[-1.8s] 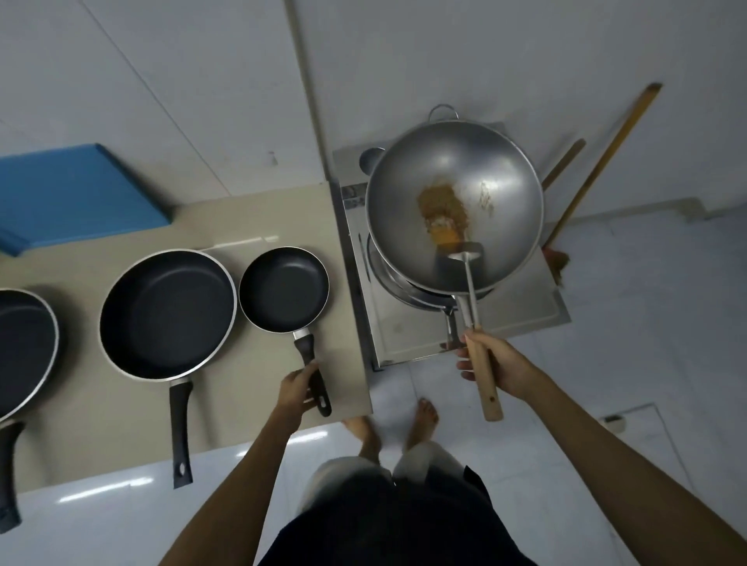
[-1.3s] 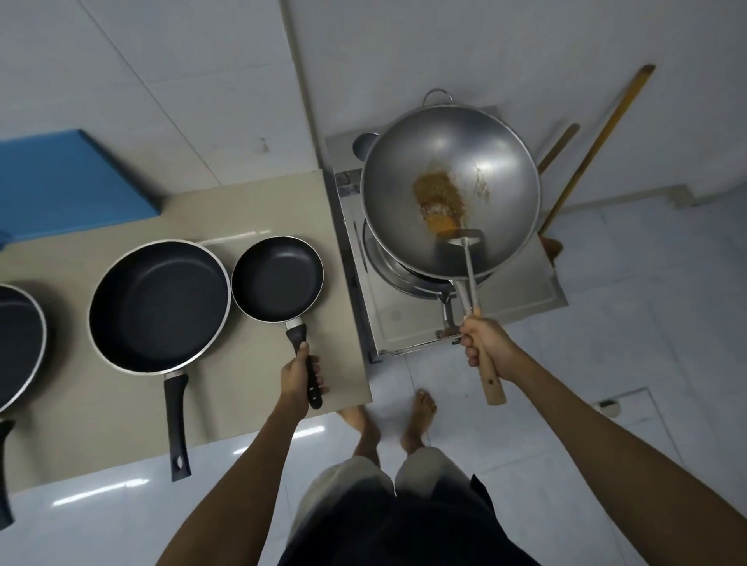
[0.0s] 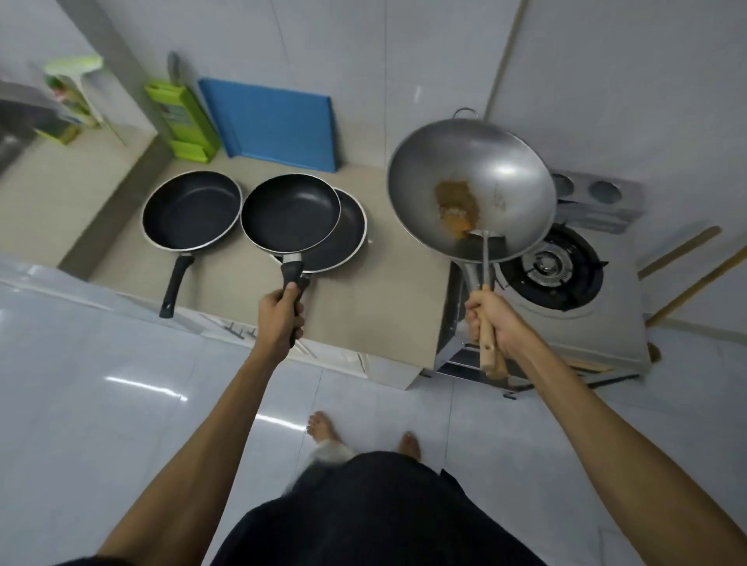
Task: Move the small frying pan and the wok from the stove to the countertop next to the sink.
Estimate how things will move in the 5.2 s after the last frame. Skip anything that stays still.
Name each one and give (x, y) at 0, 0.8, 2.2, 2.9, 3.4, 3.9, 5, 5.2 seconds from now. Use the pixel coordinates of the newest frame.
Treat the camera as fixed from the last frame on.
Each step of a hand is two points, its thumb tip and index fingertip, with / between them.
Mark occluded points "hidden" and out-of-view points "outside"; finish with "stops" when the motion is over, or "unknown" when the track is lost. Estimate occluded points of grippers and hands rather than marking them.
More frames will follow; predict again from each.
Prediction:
small black frying pan: (291, 215) outside outside outside outside outside outside outside
steel wok with wooden handle: (472, 190) (122, 197) outside outside outside outside outside outside
metal spatula with wooden handle: (486, 280) (166, 262) outside outside outside outside outside outside
left hand: (293, 285)/(301, 300) outside outside outside outside outside outside outside
right hand: (467, 310)/(473, 308) (173, 300)/(167, 297) outside outside outside outside outside outside

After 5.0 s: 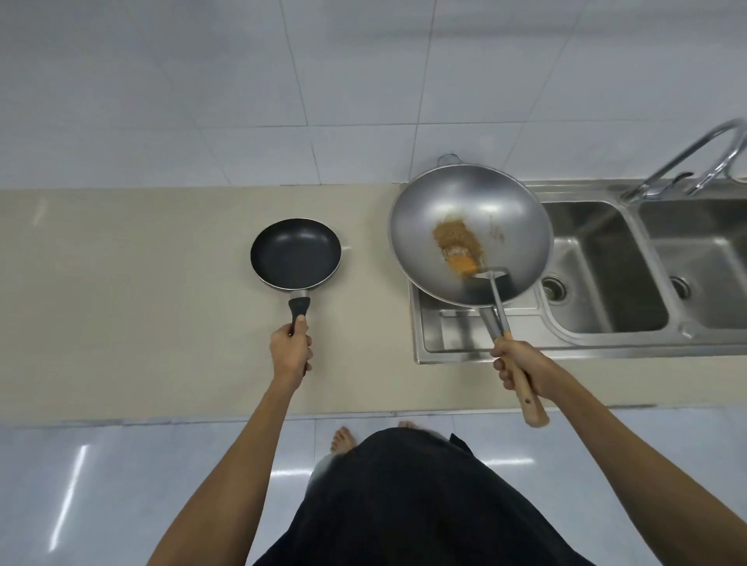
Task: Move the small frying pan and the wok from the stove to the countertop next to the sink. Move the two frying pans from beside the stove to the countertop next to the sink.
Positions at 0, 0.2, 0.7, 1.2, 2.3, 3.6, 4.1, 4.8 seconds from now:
small black frying pan: (296, 254) (299, 253) (300, 253) (300, 255) (284, 257) (281, 257) (281, 257) hidden
steel wok with wooden handle: (470, 236) (472, 237) (475, 240) (477, 240) (480, 236) (454, 232) stops
metal spatula with wooden handle: (501, 313) (499, 314) (496, 322) (494, 323) (488, 320) (477, 324) (477, 324) hidden
left hand: (300, 319)/(309, 333) (301, 314)/(309, 329) (306, 322)/(308, 333) (310, 330)/(307, 334) (295, 337)/(291, 339) (441, 305)/(432, 283) (692, 373)/(662, 342) outside
right hand: (494, 356)/(494, 356) (491, 356)/(491, 357) (485, 363)/(485, 363) (481, 361)/(482, 362) (473, 358)/(485, 358) (575, 333)/(591, 334) outside outside

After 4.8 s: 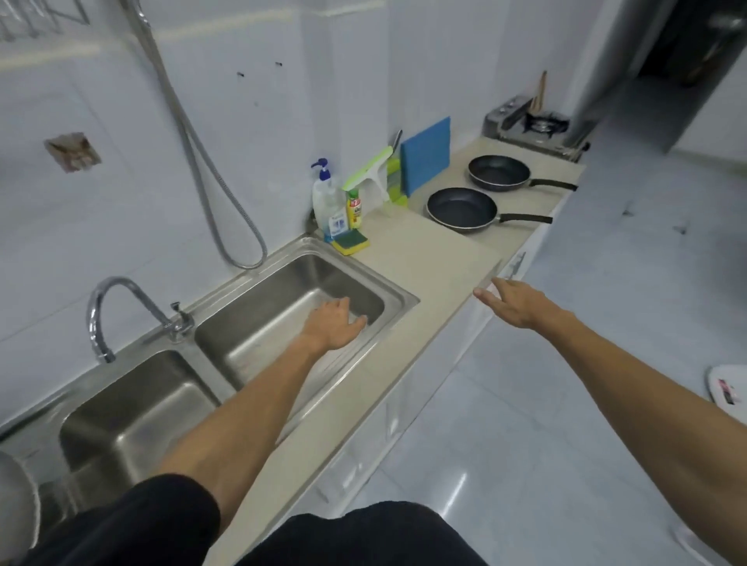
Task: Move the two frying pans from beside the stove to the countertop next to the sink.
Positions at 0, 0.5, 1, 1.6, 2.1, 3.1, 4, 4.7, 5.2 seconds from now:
large black frying pan: (462, 209) (462, 209) (462, 209) (462, 209) (462, 209) (462, 208) (470, 193) (467, 238) (511, 372)
large black frying pan: (498, 172) (498, 172) (498, 172) (498, 172) (498, 172) (499, 172) (502, 162) (451, 177) (426, 258)
left hand: (363, 317)/(346, 302) (462, 245)/(441, 237) (511, 206)/(491, 208) (524, 190)/(504, 192) (543, 200)/(528, 209) (526, 212)/(528, 215) (532, 195)/(540, 201) (568, 231)/(565, 240) (630, 344)/(617, 347)
right hand: (476, 290)/(495, 281) (542, 232)/(553, 230) (572, 185)/(576, 184) (566, 166)/(569, 165) (560, 176)/(559, 176) (552, 183)/(551, 189) (554, 167)/(562, 173) (532, 174)/(537, 178) (518, 229)/(527, 237)

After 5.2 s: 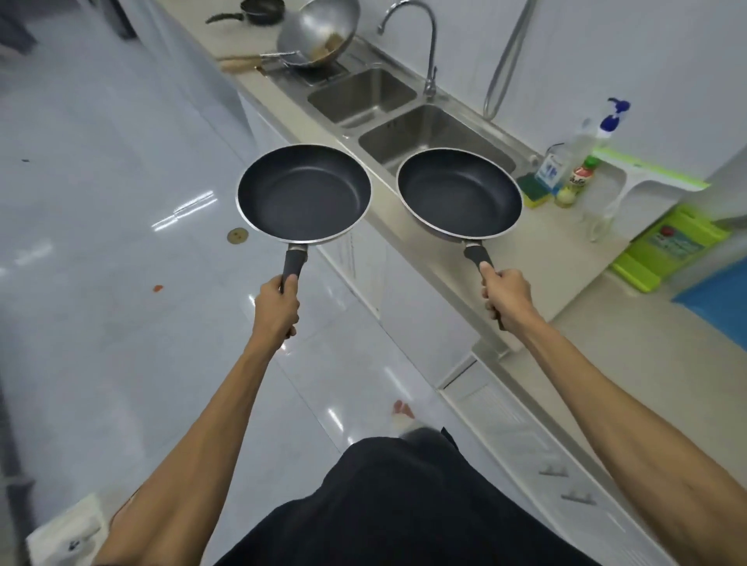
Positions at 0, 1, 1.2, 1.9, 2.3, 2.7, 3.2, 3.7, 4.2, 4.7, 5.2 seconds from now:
large black frying pan: (303, 194) (124, 88) (87, 56) outside outside outside outside outside outside outside outside
large black frying pan: (459, 194) (258, 66) (218, 40) outside outside outside outside outside outside outside outside
left hand: (290, 280)/(299, 286) (136, 144)/(146, 154) (99, 110)/(110, 120) (52, 25)/(62, 35) outside/(57, 2) outside outside outside outside outside outside
right hand: (483, 263)/(481, 289) (279, 97)/(283, 108) (236, 69)/(243, 82) outside/(170, 15) outside outside outside outside outside outside outside

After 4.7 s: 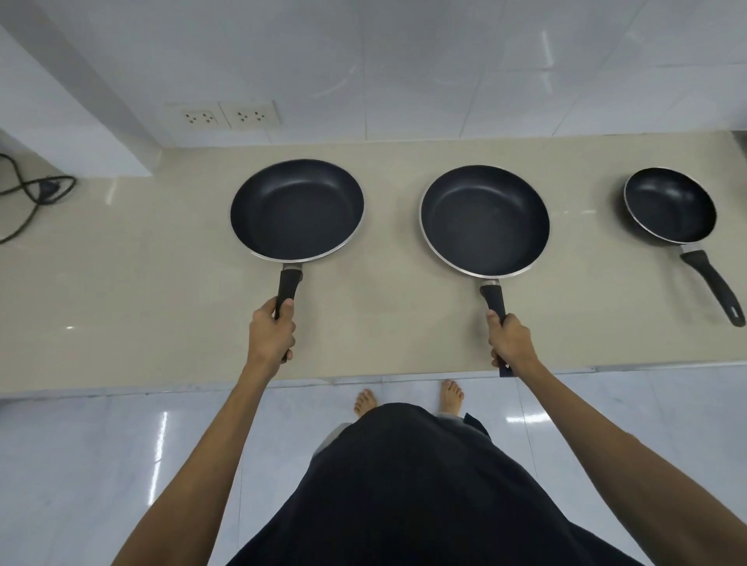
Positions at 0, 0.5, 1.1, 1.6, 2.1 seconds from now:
large black frying pan: (296, 211) (293, 212) (294, 217) (293, 223) (303, 242)
large black frying pan: (484, 222) (483, 220) (481, 218) (482, 224) (501, 244)
left hand: (286, 302)/(293, 303) (285, 302)/(293, 304) (293, 313)/(295, 317) (295, 314)/(296, 330) (315, 367)/(282, 357)
right hand: (493, 312)/(496, 332) (492, 310)/(496, 329) (491, 308)/(496, 326) (486, 320)/(495, 329) (513, 355)/(535, 337)

